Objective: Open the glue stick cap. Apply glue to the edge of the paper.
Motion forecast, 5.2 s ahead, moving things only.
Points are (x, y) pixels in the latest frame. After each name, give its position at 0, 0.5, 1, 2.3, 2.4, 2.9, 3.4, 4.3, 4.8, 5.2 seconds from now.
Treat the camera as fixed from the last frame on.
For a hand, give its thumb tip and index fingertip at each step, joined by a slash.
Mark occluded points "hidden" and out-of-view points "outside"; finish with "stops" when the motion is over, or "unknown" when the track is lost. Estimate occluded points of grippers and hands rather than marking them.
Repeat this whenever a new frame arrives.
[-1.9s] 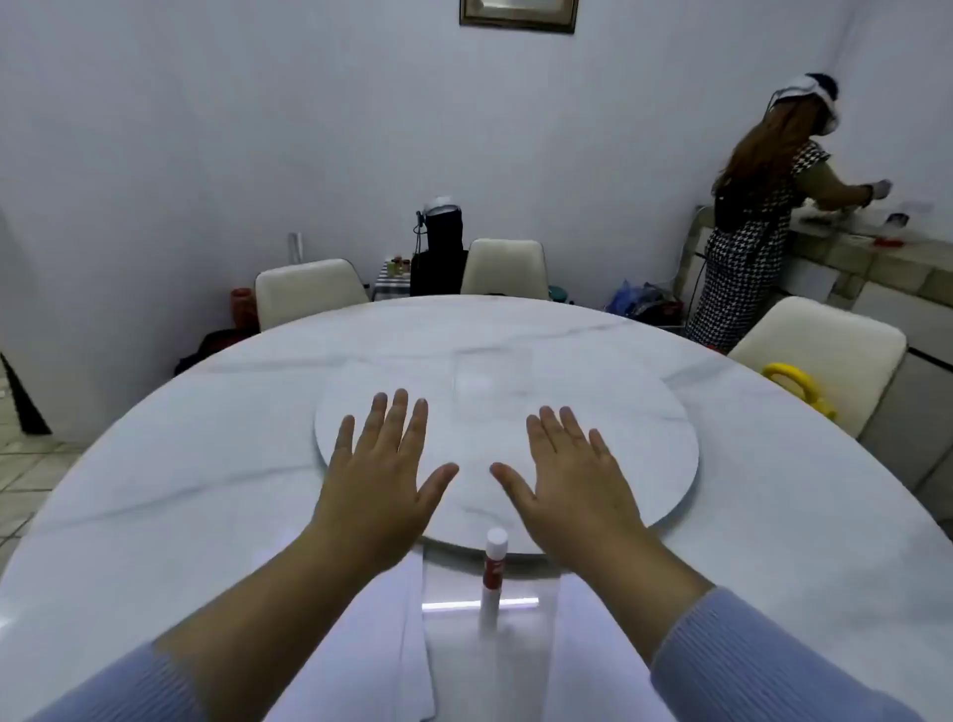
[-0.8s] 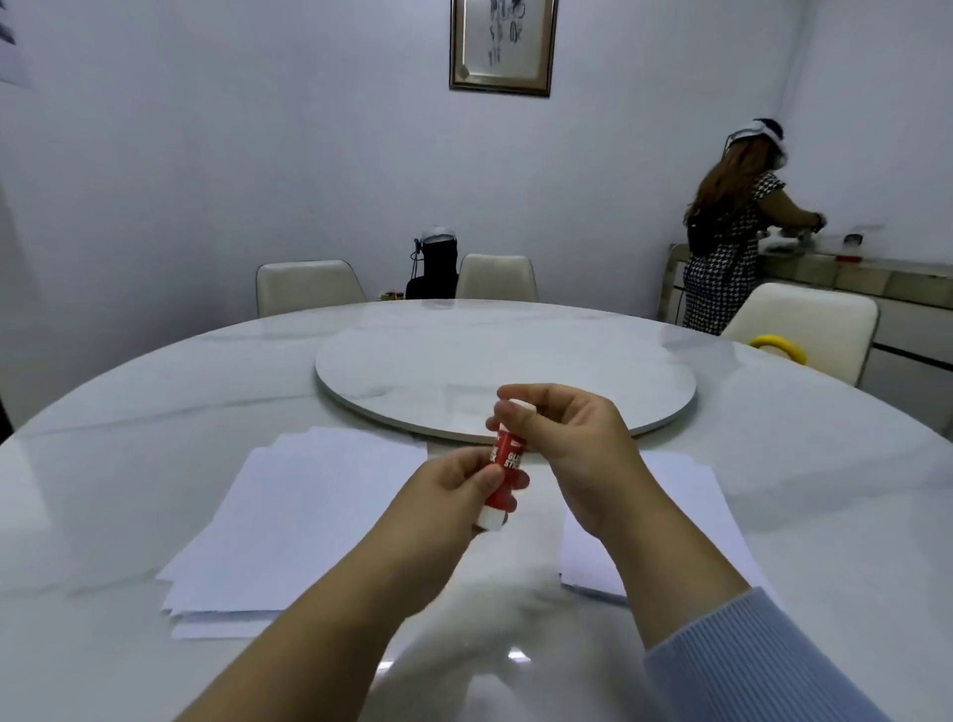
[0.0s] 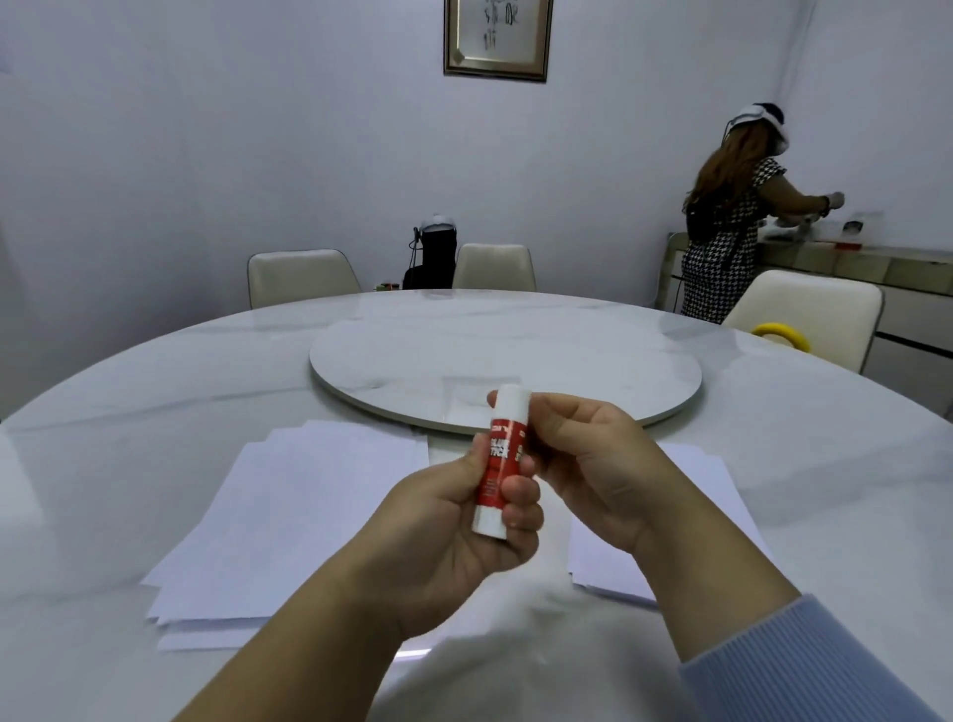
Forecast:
red and white glue stick: (500, 467) (489, 471) (497, 479) (421, 436) (423, 441) (445, 466) (466, 462) (461, 455) (483, 461) (655, 413)
small white glue stick cap: (512, 402) (508, 410) (508, 425) (513, 438) (513, 450) (523, 456) stops
left hand: (494, 431)/(542, 470) (499, 427)/(505, 493) (480, 431)/(513, 504) (437, 421)/(447, 416) (439, 426)/(449, 423) (458, 439)/(444, 428) (462, 444)/(480, 426) (460, 442)/(480, 425) (504, 452)/(502, 440) (391, 646)/(389, 544)
right hand: (525, 404)/(490, 413) (507, 406)/(485, 413) (482, 417)/(482, 429) (509, 441)/(505, 425) (510, 456)/(510, 441) (447, 522)/(497, 495) (504, 461)/(474, 527) (503, 485)/(483, 525) (521, 445)/(474, 497) (675, 417)/(675, 444)

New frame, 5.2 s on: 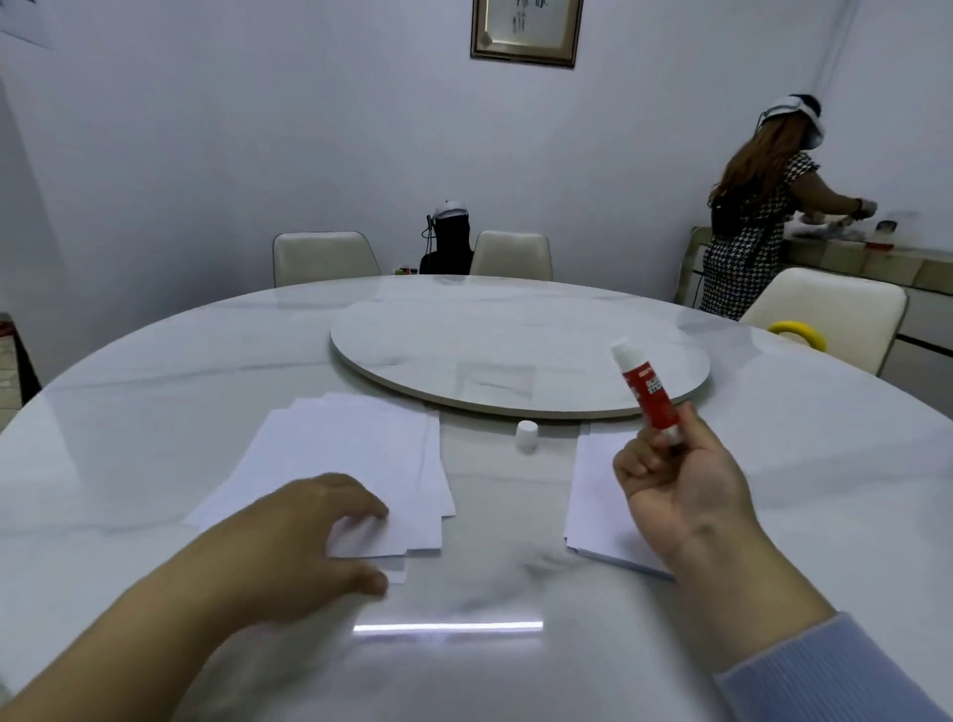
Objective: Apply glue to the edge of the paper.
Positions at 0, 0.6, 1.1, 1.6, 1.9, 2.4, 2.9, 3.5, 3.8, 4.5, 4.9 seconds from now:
red and white glue stick: (649, 393) (641, 438) (683, 433) (686, 433) (687, 424) (612, 454) (564, 476) (639, 576) (784, 491) (584, 466) (590, 512)
white paper sheet: (328, 469) (357, 434) (556, 623) (487, 575) (459, 595) (440, 588) (440, 588) (440, 588) (530, 615) (503, 627) (503, 627)
left hand: (400, 585)/(401, 501) (303, 426)/(318, 448) (431, 647)/(442, 702) (347, 573)/(386, 616) (295, 684)/(375, 640) (565, 585)/(540, 494) (547, 565)/(540, 493) (542, 568)/(535, 496) (570, 634)/(647, 572) (556, 561)/(555, 492) (545, 549)/(553, 492)
right hand: (672, 401)/(669, 425) (665, 426)/(649, 449) (699, 420)/(684, 439) (705, 416)/(703, 447) (719, 395)/(705, 421) (618, 432)/(619, 456) (553, 454)/(576, 481) (631, 522)/(635, 549) (816, 456)/(796, 486) (579, 437)/(584, 463) (578, 476)/(613, 512)

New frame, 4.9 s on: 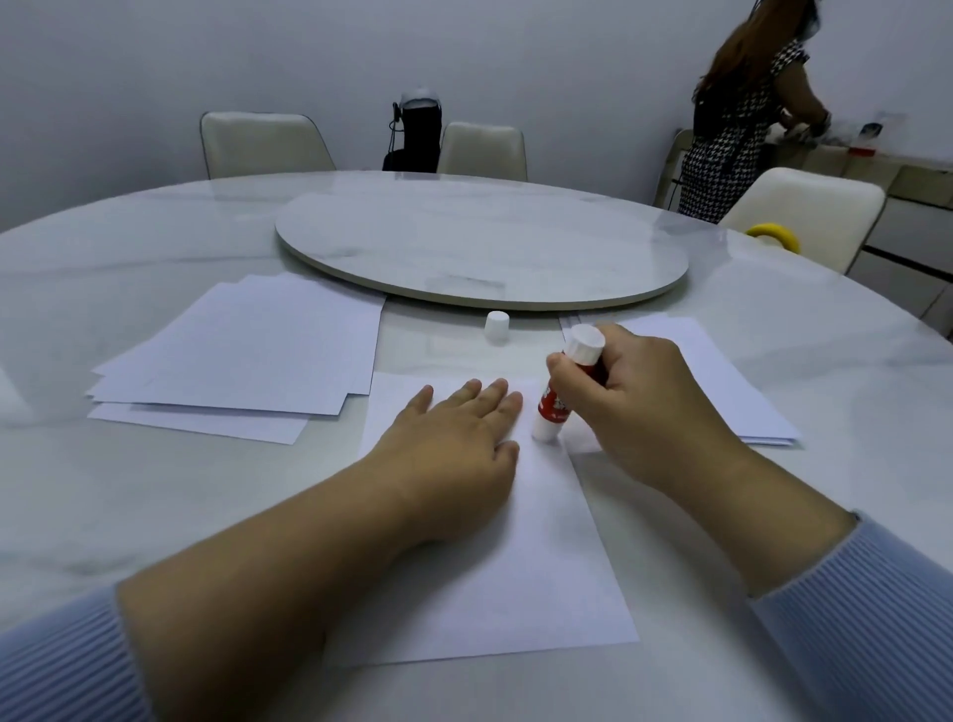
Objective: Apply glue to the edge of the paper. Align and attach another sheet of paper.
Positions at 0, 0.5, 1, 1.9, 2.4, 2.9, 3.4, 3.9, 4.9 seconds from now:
red and white glue stick: (563, 387) (647, 561) (725, 352) (610, 447) (866, 356) (583, 335) (551, 367) (677, 536) (532, 288)
white paper sheet: (469, 506) (469, 506) (454, 461) (433, 489) (522, 534) (486, 505) (480, 505) (480, 505) (443, 513)
left hand: (514, 431)/(523, 377) (536, 444)/(522, 382) (544, 451)/(541, 381) (533, 484)/(532, 401) (527, 559)/(641, 527) (518, 460)/(513, 383) (515, 461)/(510, 384) (513, 462)/(507, 386) (500, 503)/(482, 401)
right hand: (551, 351)/(587, 386) (637, 526)/(620, 521) (749, 292)/(714, 343) (593, 409)/(631, 453) (939, 293)/(915, 317) (576, 314)/(581, 342) (539, 346)/(566, 373) (679, 514)/(671, 535) (509, 310)/(527, 293)

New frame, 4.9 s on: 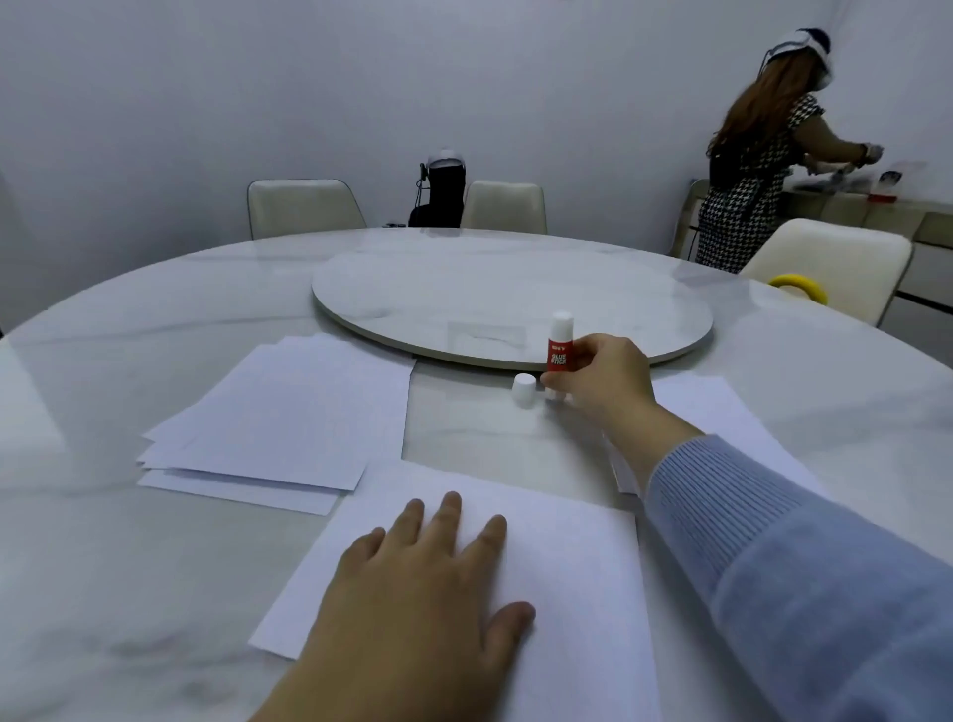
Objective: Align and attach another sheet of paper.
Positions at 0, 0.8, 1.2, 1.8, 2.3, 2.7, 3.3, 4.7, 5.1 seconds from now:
white paper sheet: (476, 595) (494, 636) (499, 649) (499, 649) (499, 649) (499, 649) (499, 649) hidden hidden
white paper sheet: (715, 417) (714, 436) (703, 436) (594, 442) (501, 641) (507, 590) (501, 604) stops
left hand: (534, 586)/(514, 474) (580, 635)/(510, 502) (556, 605)/(518, 496) (397, 384)/(408, 329) (356, 591)/(361, 572) (361, 547)/(364, 534) (360, 553)/(357, 539) (346, 600)/(366, 549) (346, 599)/(361, 580)
right hand: (536, 374)/(554, 357) (703, 487)/(707, 505) (728, 437)/(748, 455) (810, 319)/(814, 327) (606, 606)/(609, 502) (613, 548)/(616, 480) (611, 574)/(606, 519) (601, 586)/(603, 568) (598, 588)/(598, 567)

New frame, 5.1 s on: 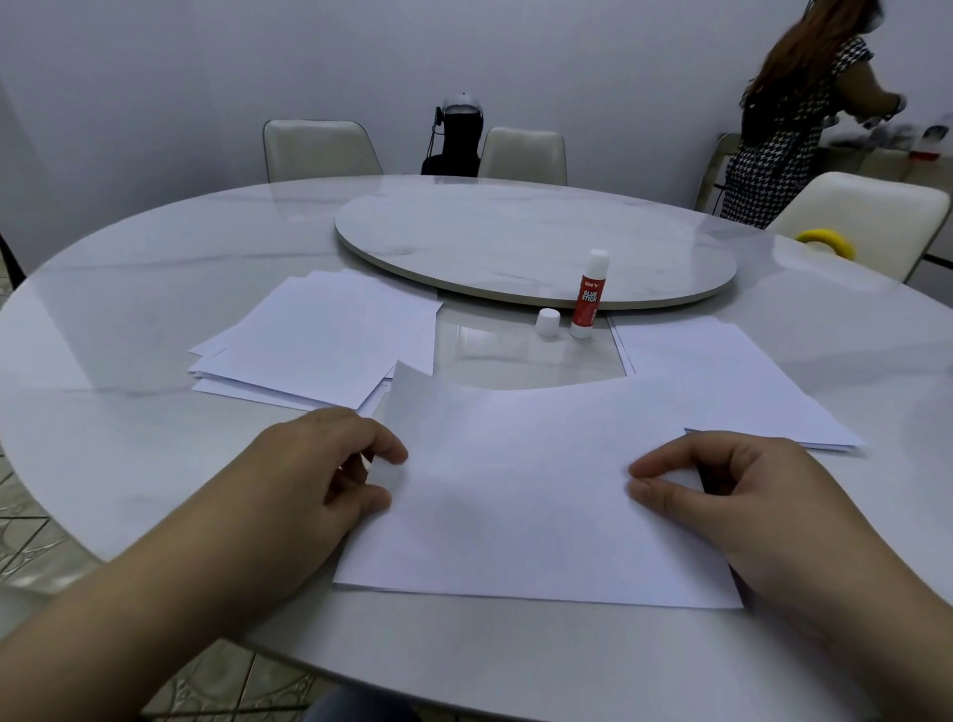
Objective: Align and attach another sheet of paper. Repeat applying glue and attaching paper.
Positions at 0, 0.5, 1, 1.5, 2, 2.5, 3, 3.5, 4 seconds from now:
white paper sheet: (536, 491) (529, 498) (528, 504) (528, 504) (528, 504) (540, 510) (704, 280) (670, 204) (633, 276)
white paper sheet: (310, 341) (310, 341) (310, 341) (310, 341) (310, 341) (310, 341) (310, 341) (311, 325) (333, 323)
left hand: (391, 486)/(407, 465) (385, 466)/(402, 452) (507, 451)/(498, 375) (508, 465)/(472, 377) (500, 487)/(429, 380) (501, 483)/(421, 370) (377, 360)/(352, 309) (381, 351)/(367, 356) (385, 353)/(374, 374)
right hand: (620, 482)/(622, 463) (640, 464)/(664, 449) (537, 460)/(547, 387) (560, 475)/(588, 397) (581, 500)/(626, 404) (579, 496)/(629, 392) (789, 213)/(776, 177) (718, 258)/(734, 218) (654, 292)/(681, 305)

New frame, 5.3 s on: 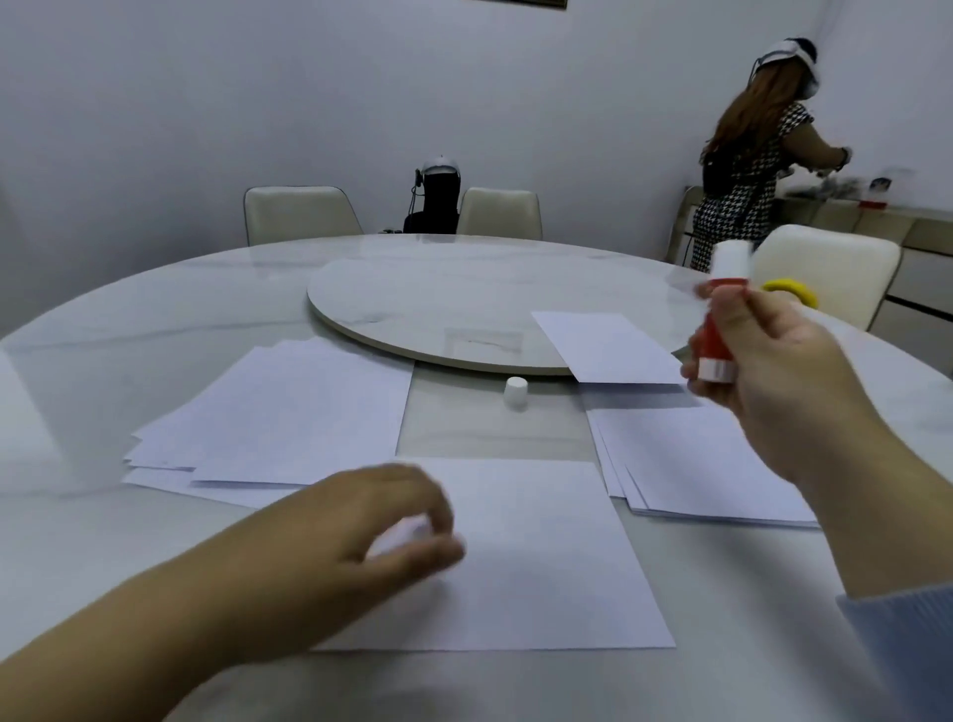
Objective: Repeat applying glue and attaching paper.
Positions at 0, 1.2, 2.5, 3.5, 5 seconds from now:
red and white glue stick: (724, 313) (574, 463) (534, 402) (726, 474) (717, 457)
white paper sheet: (484, 551) (430, 526) (430, 526) (452, 598) (451, 570)
left hand: (472, 555)/(471, 531) (527, 502)/(533, 439) (491, 485)/(482, 421) (519, 518)/(544, 457) (559, 573)/(561, 477)
right hand: (716, 285)/(693, 295) (559, 456)/(570, 459) (526, 400)/(528, 394) (724, 454)/(719, 474) (714, 442)/(698, 453)

